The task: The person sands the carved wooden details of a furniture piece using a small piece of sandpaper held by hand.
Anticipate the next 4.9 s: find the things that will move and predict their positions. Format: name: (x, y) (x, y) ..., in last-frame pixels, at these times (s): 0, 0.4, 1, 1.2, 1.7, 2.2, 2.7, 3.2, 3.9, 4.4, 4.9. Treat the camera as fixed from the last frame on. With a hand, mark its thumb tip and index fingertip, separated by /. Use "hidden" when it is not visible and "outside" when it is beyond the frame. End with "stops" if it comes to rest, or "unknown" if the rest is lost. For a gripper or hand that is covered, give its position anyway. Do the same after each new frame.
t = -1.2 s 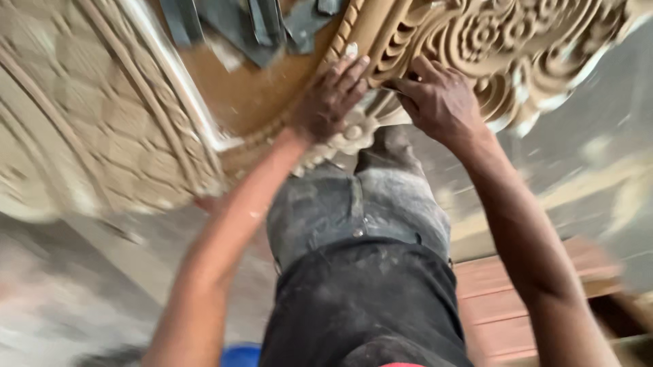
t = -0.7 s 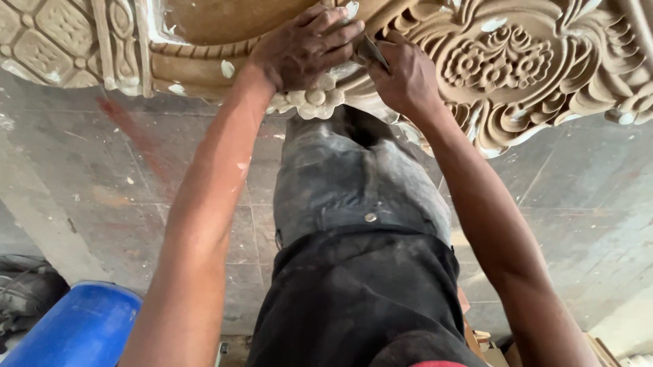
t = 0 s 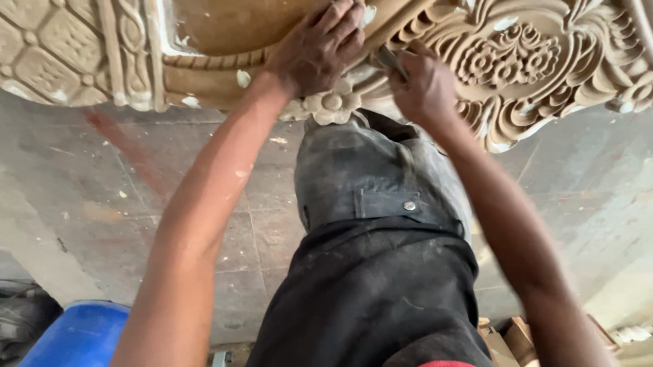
small folded gray sandpaper: (389, 61) (410, 60) (451, 30) (424, 49) (409, 47) (387, 60) (427, 58) (415, 59) (408, 71) (381, 68) (379, 65)
left hand: (348, 60)/(354, 30) (350, 61)/(361, 26) (354, 52)/(368, 24) (354, 52)/(365, 27) (350, 49)/(363, 25) (352, 65)/(371, 24) (346, 52)/(367, 25) (345, 50)/(365, 22) (347, 51)/(360, 29) (353, 71)/(361, 28) (345, 47)/(353, 25)
right hand: (393, 64)/(389, 60) (415, 58)/(419, 66) (459, 27)/(453, 28) (426, 50)/(427, 48) (412, 53)/(407, 50) (384, 61)/(379, 56) (417, 59)/(415, 54) (416, 58)/(405, 52) (401, 77)/(397, 64) (385, 78)/(381, 56) (389, 84)/(377, 54)

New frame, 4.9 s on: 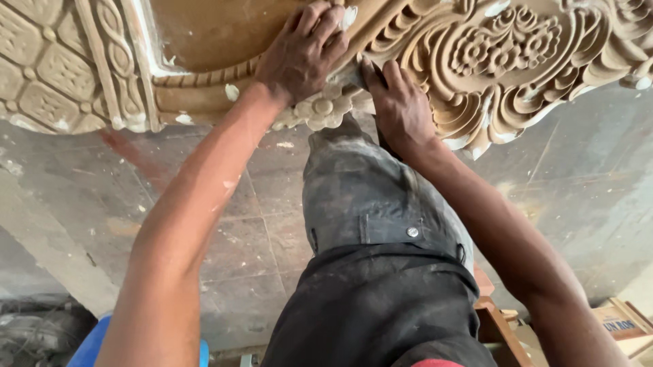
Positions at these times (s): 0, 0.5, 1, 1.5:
small folded gray sandpaper: (367, 69) (381, 68) (397, 75) (408, 65)
right hand: (380, 88)/(365, 58) (394, 70)/(380, 56) (409, 74)/(388, 62) (412, 68)/(395, 62)

